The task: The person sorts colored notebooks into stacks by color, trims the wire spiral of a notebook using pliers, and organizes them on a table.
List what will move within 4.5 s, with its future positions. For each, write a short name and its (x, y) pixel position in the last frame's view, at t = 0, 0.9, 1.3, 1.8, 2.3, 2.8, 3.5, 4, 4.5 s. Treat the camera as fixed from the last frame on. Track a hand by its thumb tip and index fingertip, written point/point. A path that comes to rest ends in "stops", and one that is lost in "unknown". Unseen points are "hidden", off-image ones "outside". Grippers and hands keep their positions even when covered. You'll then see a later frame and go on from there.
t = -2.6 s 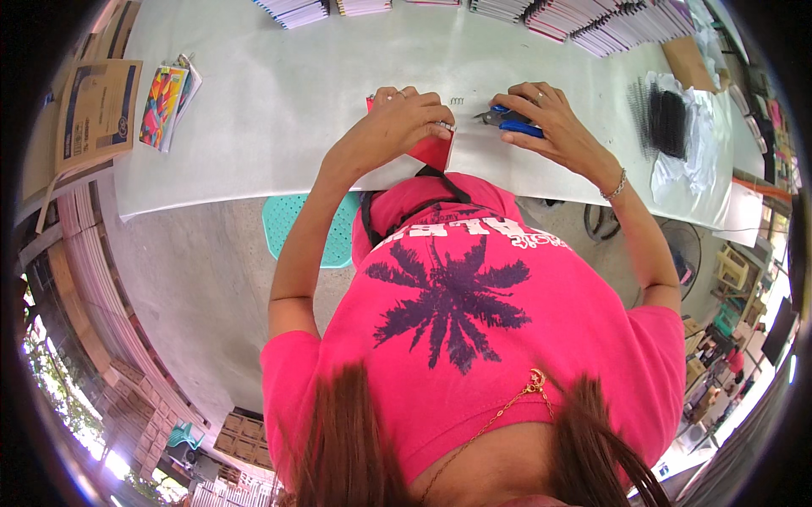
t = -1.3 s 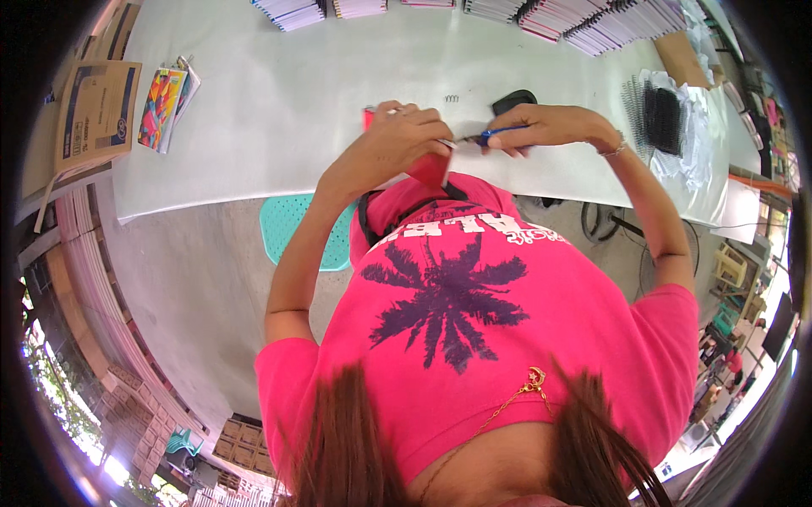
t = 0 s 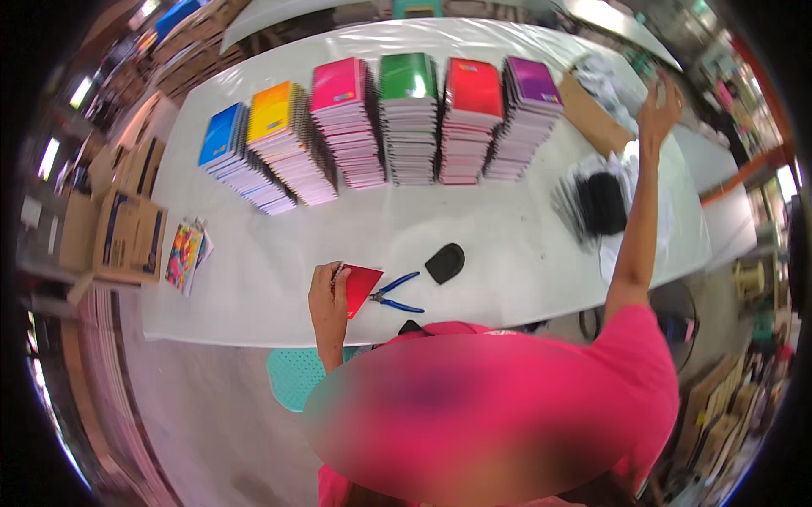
red spiral notebook: (357, 286) (365, 212) (378, 213) (508, 43) (468, 84) (476, 91) stops
blue-handled pliers: (393, 294) (393, 294) (393, 294) (393, 294) (393, 294) (393, 294) (440, 277) (534, 211) (534, 208)
small black pouch: (444, 264) (444, 264) (444, 264) (444, 264) (444, 264) (446, 258) (569, 273) (580, 256) (580, 256)
left hand: (344, 271)/(340, 267) (317, 221)/(314, 219) (351, 249)/(340, 237) (336, 312)/(333, 302) (345, 314)/(343, 301) (364, 314)/(366, 301) (441, 293)/(442, 283) (538, 223)/(536, 214) (538, 223)/(535, 214)
right hand: (645, 80)/(649, 70) (414, 246)/(400, 223) (425, 223)/(415, 212) (522, 78)/(517, 74) (477, 95)/(465, 95) (427, 270)/(438, 241) (549, 275)/(576, 261) (624, 185)/(631, 176) (604, 155)/(611, 157)

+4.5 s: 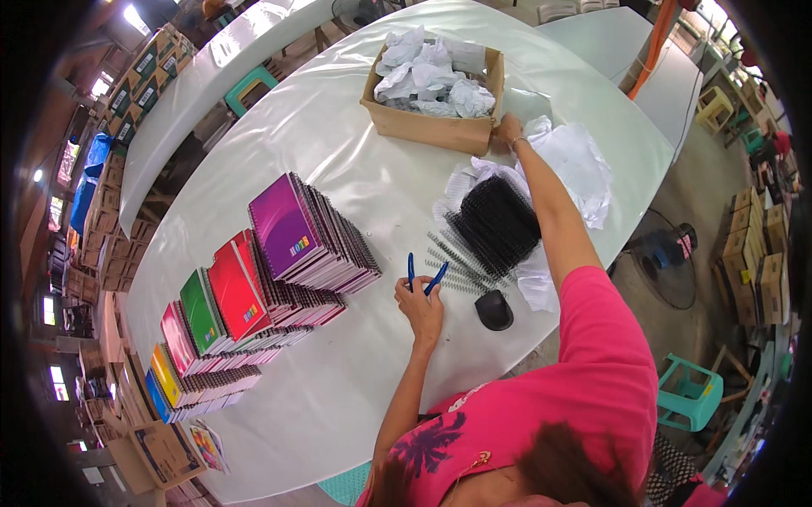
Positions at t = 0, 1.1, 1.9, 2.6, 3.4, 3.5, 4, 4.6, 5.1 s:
clear plastic notebook cover: (525, 109) (521, 101) (258, 445) (277, 435) (320, 406) stops
left hand: (438, 288)/(429, 281) (387, 340)/(383, 332) (291, 456)/(281, 420) (267, 437)/(269, 422) (337, 415)/(317, 403) (337, 413)/(317, 400) (330, 416)/(309, 404) (302, 455)/(293, 457) (308, 462)/(303, 461)
right hand: (490, 128)/(500, 122) (543, 115)/(532, 85) (299, 455)/(287, 424) (307, 413)/(303, 407) (366, 352)/(371, 353) (369, 354)/(371, 349) (440, 328)/(438, 324) (385, 364)/(383, 361) (383, 367)/(380, 365)

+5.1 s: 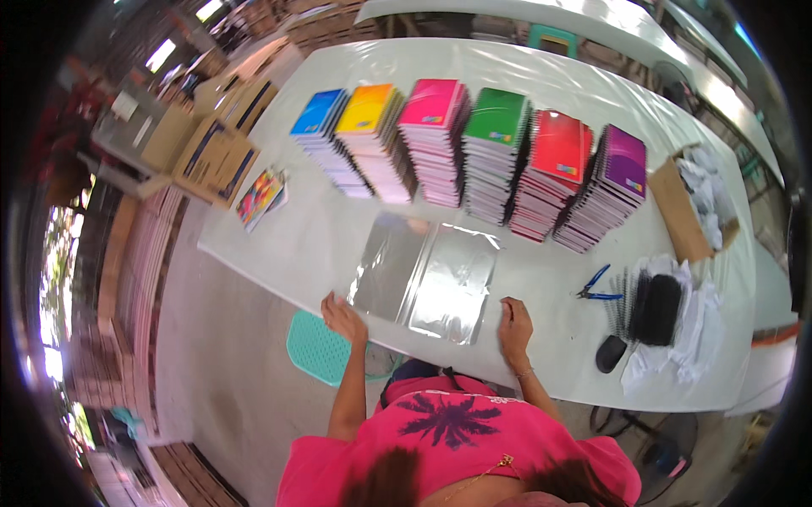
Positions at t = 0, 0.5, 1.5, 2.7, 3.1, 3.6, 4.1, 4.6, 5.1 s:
left hand: (340, 298)/(332, 293) (335, 300)/(327, 296) (383, 281)/(366, 271) unknown
right hand: (508, 306)/(506, 303) (502, 313)/(501, 309) (484, 330)/(487, 318) (501, 304)/(500, 299) (507, 304)/(506, 299) (515, 304)/(515, 299) (522, 321)/(523, 315) (390, 370)/(390, 368) (391, 364)/(391, 363)

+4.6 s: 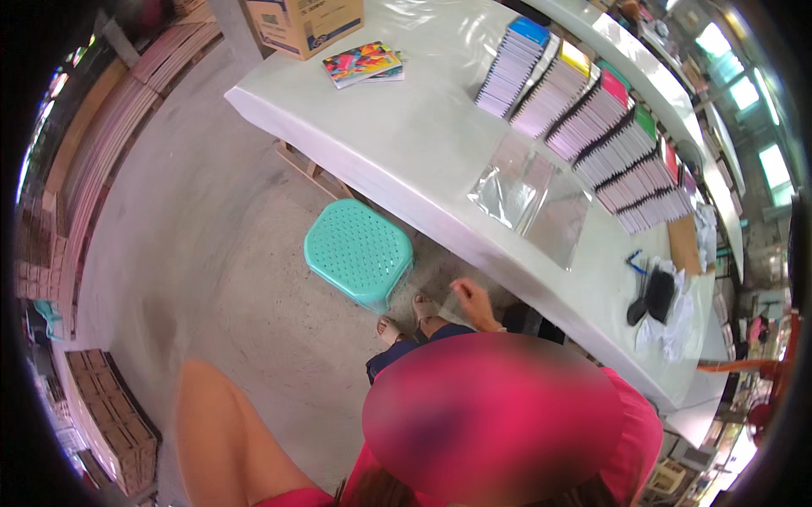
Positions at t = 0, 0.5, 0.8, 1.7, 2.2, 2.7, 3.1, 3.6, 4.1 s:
left hand: (349, 431)/(315, 393) (390, 365)/(361, 349) (350, 371)/(324, 362) (375, 350)/(367, 342) (393, 367)/(387, 358) (381, 359)/(376, 355) (386, 362)/(382, 359) (392, 366)/(388, 361) (382, 366)/(377, 364)
right hand: (459, 288)/(457, 288) (430, 290)/(428, 289) (404, 269)/(407, 278) (423, 236)/(430, 218) (470, 220)/(480, 204) (479, 222)/(485, 207) (471, 202)/(480, 193) (485, 197)/(492, 192) (480, 215)/(485, 214)

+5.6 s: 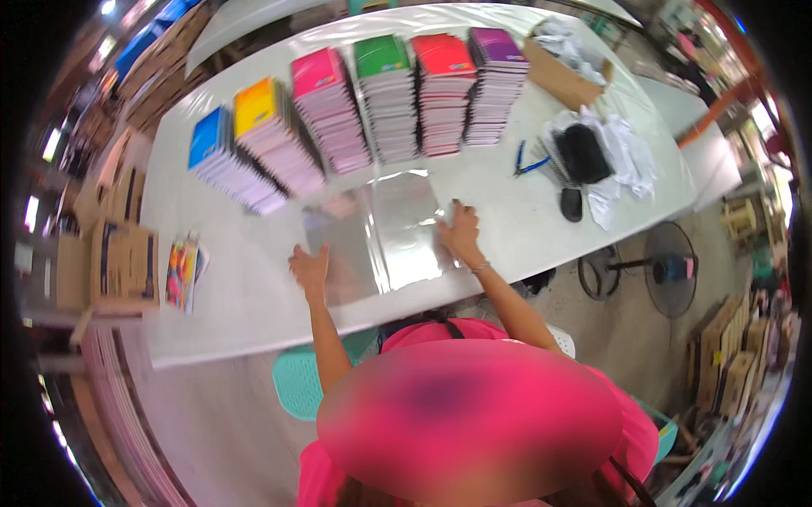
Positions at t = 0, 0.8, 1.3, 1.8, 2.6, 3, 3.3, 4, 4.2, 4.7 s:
left hand: (327, 248)/(295, 244) (330, 259)/(309, 252) (332, 253)/(324, 245) (333, 251)/(328, 244) (332, 260)/(317, 259) (330, 261)/(313, 258) (330, 253)/(306, 247) (457, 411)/(446, 416) (512, 388)/(513, 393) (433, 412)/(429, 415)
right hand: (440, 223)/(456, 200) (424, 226)/(442, 198) (431, 220)/(441, 209) (442, 208)/(448, 196) (439, 210)/(439, 202) (439, 210)/(437, 202) (441, 201)/(439, 185) (342, 275)/(337, 276) (328, 316)/(321, 319) (300, 311)/(285, 310)

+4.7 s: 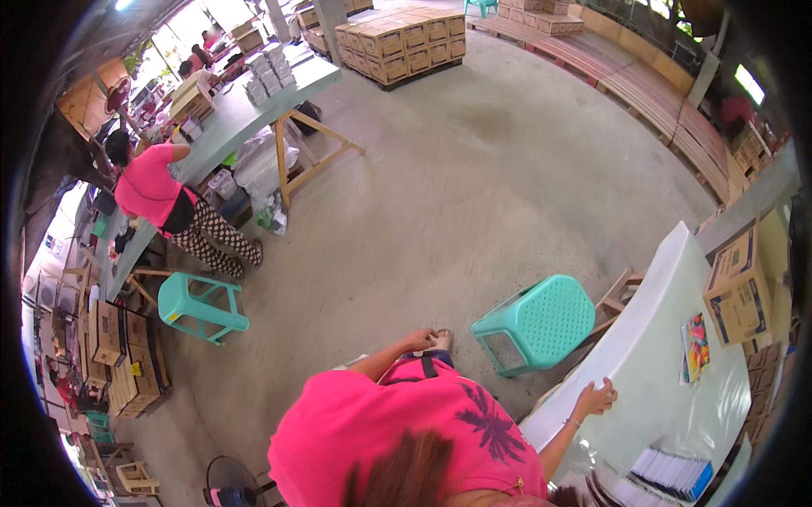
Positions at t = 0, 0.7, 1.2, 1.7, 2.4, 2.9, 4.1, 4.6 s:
left hand: (436, 345)/(436, 335) (350, 369)/(348, 367) (373, 343)/(369, 341) (446, 239)/(443, 237) (571, 178)/(585, 180) (589, 311)/(605, 327) (588, 449)/(604, 457) (619, 379)/(630, 373)
right hand: (594, 386)/(607, 380) (611, 383)/(619, 380) (601, 400)/(612, 400) (587, 405)/(599, 412) (487, 322)/(486, 327) (400, 282)/(399, 283) (426, 487)/(430, 486) outside

